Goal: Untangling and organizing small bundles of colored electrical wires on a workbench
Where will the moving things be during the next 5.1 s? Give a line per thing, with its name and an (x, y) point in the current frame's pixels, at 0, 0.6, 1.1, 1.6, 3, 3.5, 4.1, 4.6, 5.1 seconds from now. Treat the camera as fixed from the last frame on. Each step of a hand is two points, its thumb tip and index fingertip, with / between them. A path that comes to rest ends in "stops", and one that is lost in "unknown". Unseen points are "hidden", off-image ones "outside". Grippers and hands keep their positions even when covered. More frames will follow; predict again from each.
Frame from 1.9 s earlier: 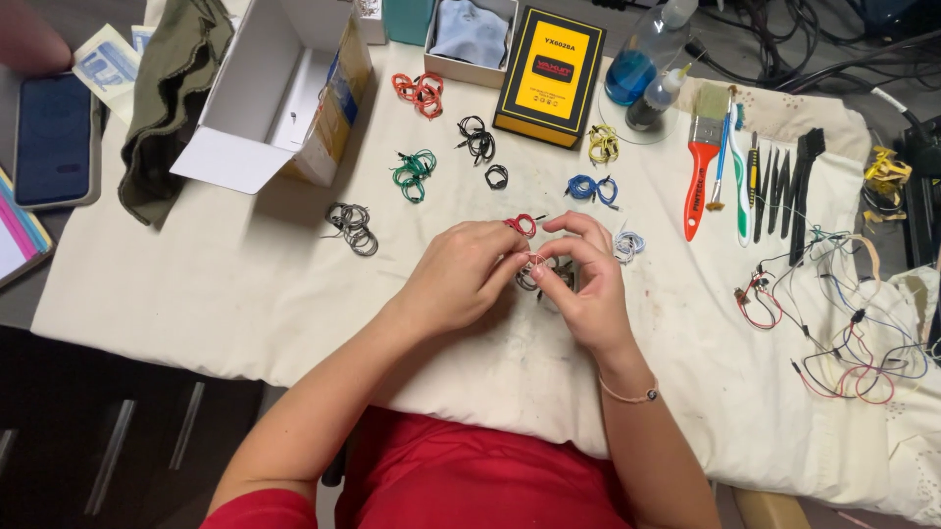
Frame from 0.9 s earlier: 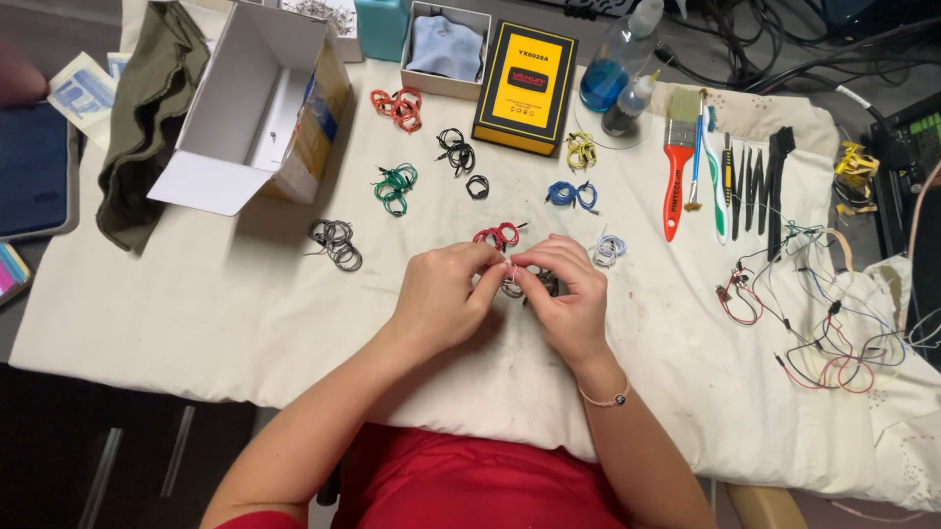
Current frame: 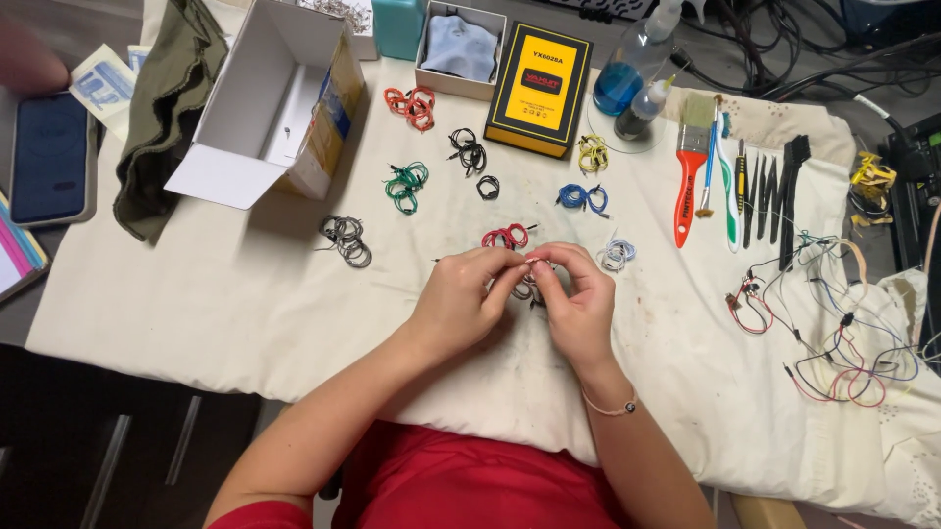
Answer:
red and black wire with switch: (748, 304) (748, 304) (748, 304) (748, 304) (748, 304) (748, 304) (745, 297) (699, 339) (570, 301)
left hand: (520, 267)/(529, 267) (514, 259)/(522, 260) (518, 269)/(533, 272) (522, 271)/(530, 268) (470, 172)/(469, 163) (353, 26)/(375, 38) (615, 339)/(591, 323) (700, 342)/(712, 325) (558, 270)/(567, 272)
right hand: (535, 264)/(532, 254) (531, 272)/(529, 265) (544, 260)/(535, 270) (537, 257)/(539, 248) (619, 226)/(569, 205) (697, 281)/(655, 251) (731, 303)/(744, 305) (707, 339)/(702, 320) (588, 322)/(586, 300)

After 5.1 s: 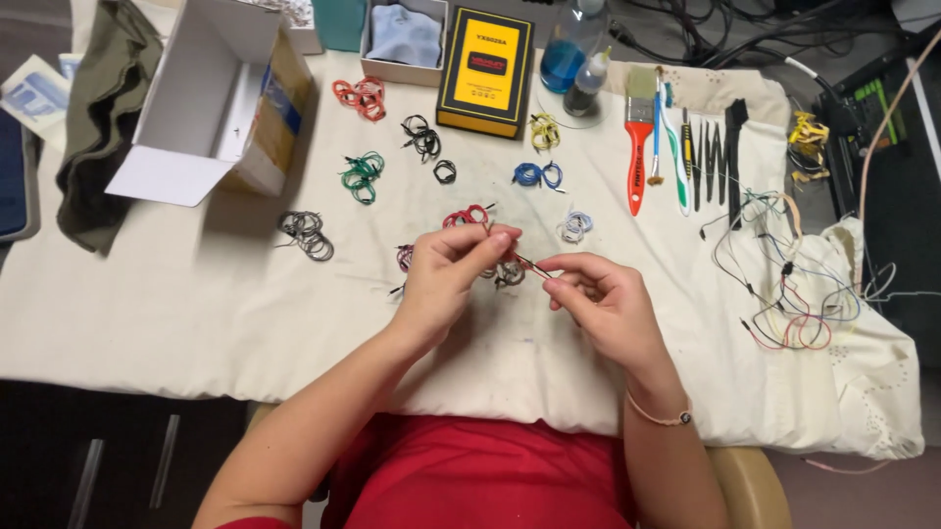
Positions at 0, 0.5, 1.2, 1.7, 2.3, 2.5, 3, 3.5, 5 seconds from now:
red and black wire with switch: (526, 264) (486, 250) (494, 204) (459, 227) (503, 246) (489, 235) (473, 235) (475, 234) (462, 207)
left hand: (511, 234)/(520, 236) (473, 256)/(476, 181) (457, 227)/(475, 240) (452, 203)/(455, 190) (503, 286)/(514, 289) (487, 259)/(500, 271) (461, 238)/(469, 241) (470, 238)/(472, 219) (448, 208)/(452, 198)
right hand: (547, 285)/(543, 265) (502, 237)/(490, 244) (538, 189)/(528, 192) (489, 265)/(480, 262) (505, 212)/(490, 214) (496, 207)/(477, 213) (475, 239)/(475, 239) (476, 236)/(480, 239) (450, 249)/(457, 157)

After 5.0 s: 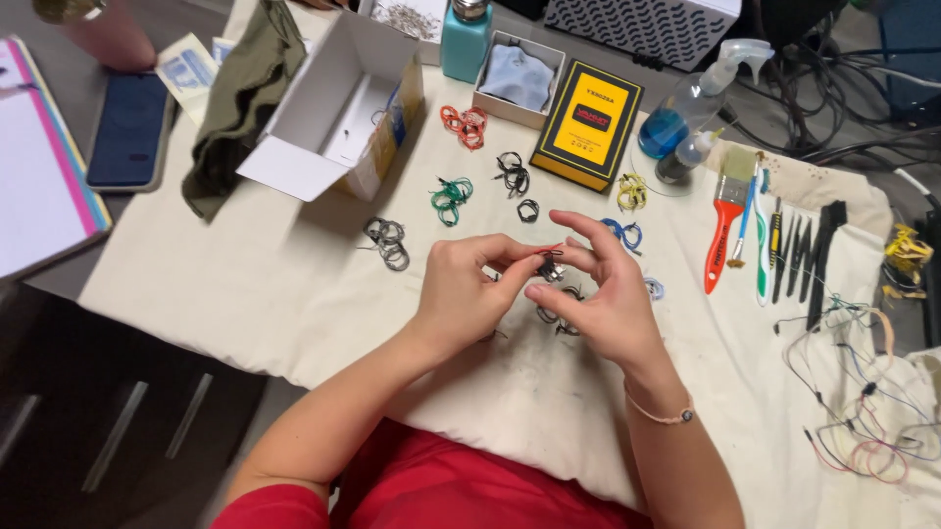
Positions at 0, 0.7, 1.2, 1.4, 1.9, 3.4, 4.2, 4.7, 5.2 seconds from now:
red and black wire with switch: (548, 260) (540, 252) (546, 251) (549, 253) (549, 254) (545, 249) stops
left hand: (535, 258)/(541, 250) (520, 238)/(527, 230) (518, 245)/(527, 237) (533, 257)/(540, 245) (530, 250)/(537, 237) (536, 249)/(544, 234) (513, 223)/(517, 213) (527, 234)/(529, 226) (539, 249)/(534, 230)
right hand: (527, 297)/(554, 212) (553, 267)/(555, 248) (563, 255)/(556, 239) (559, 251)/(550, 234) (555, 248)/(545, 237) (563, 244)/(539, 226) (552, 253)/(559, 238) (565, 240)/(567, 221) (558, 250)/(555, 223)

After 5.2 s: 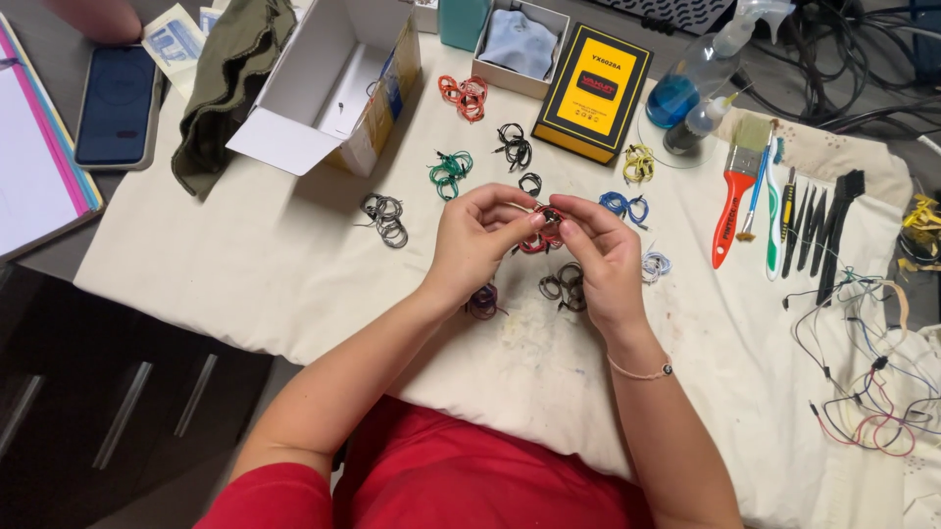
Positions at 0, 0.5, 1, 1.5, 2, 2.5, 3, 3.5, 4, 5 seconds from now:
red and black wire with switch: (545, 216) (551, 221) (577, 222) (574, 218) (555, 226) stops
tangle of multicolored wires with ribbon connector: (869, 361) (869, 361) (869, 361) (869, 361) (869, 361) (869, 361) (869, 361) (899, 363) (930, 358) outside
left hand: (543, 220)/(537, 201) (538, 219)/(540, 205) (543, 233)/(541, 206) (526, 238)/(529, 230) (537, 280)/(537, 231) (541, 262)/(533, 219) (530, 231)/(527, 228) (518, 205)/(522, 190) (540, 227)/(547, 217) outside
right hand: (563, 221)/(559, 193) (567, 213)/(551, 205) (583, 221)/(583, 212) (580, 224)/(588, 207) (556, 248)/(555, 219) (581, 226)/(578, 203) (649, 204)/(675, 161) (867, 343)/(881, 354) outside outside

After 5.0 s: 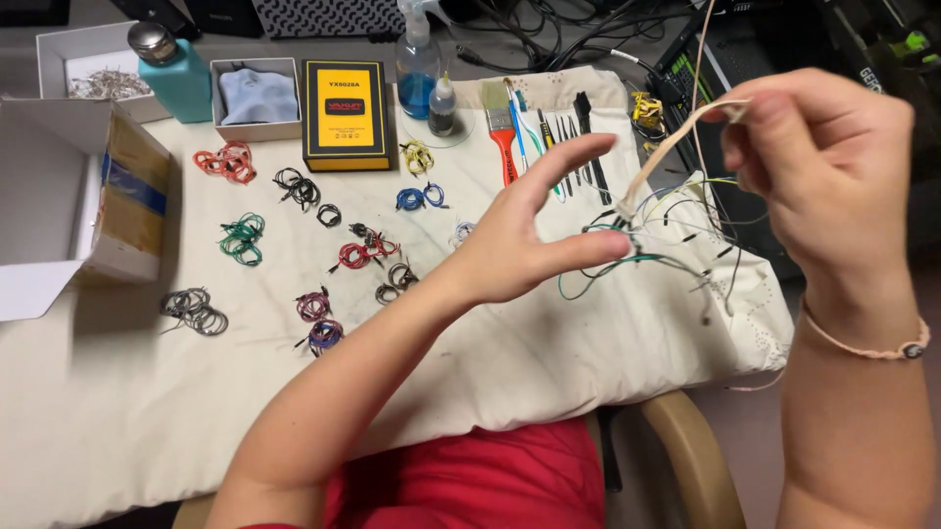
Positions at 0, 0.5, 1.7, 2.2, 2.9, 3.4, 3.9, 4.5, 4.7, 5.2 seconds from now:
tangle of multicolored wires with ribbon connector: (662, 235) (639, 245) (674, 209) (689, 181) (669, 212) (691, 223) (681, 227) stops
white jumper wire: hidden (538, 287) (473, 287) (407, 299) (151, 186) (99, 158) (539, 205) (433, 235) (502, 271) (409, 321)
left hand: (621, 243)/(612, 141) (550, 255)/(559, 246) (487, 288)/(491, 280) (370, 233)/(379, 240) (14, 169)/(1, 191) (4, 169)/(24, 198) (532, 236)/(534, 224) (376, 212)/(408, 200) (407, 269)/(438, 264) (311, 291)/(380, 311)
right hand: (754, 88)/(722, 104) (677, 185)/(684, 186) unknown

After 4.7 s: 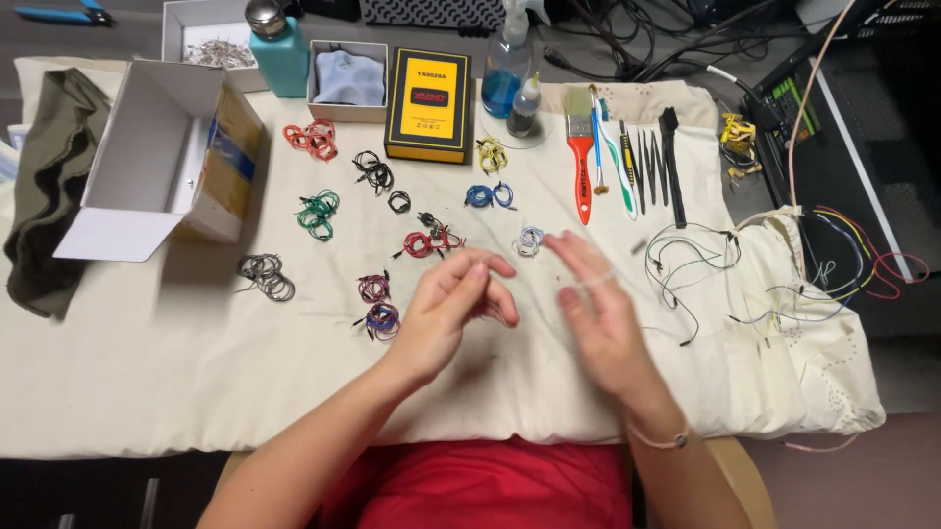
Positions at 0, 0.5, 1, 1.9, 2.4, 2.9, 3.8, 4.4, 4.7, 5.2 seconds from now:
white jumper wire: (573, 282) (473, 317) (447, 296) (417, 258) (436, 286) (401, 260) (413, 254) (438, 289) (450, 308) (454, 273)
left hand: (479, 265)/(509, 265) (388, 272)/(446, 302) (435, 312)/(440, 328) (401, 246)/(411, 236) (425, 284)/(438, 293) (400, 261)/(417, 250) (412, 258)/(427, 240) (436, 300)/(450, 304) (445, 318)/(457, 314) (448, 279)/(450, 263)
right hand: (569, 284)/(561, 238) (459, 297)/(461, 291) (445, 279)/(464, 264) (425, 277)/(424, 273) (454, 274)/(443, 267) (434, 276)/(419, 258) (424, 287)/(426, 286) (447, 280)/(437, 272) (455, 300)/(450, 294) (463, 269)/(465, 264)

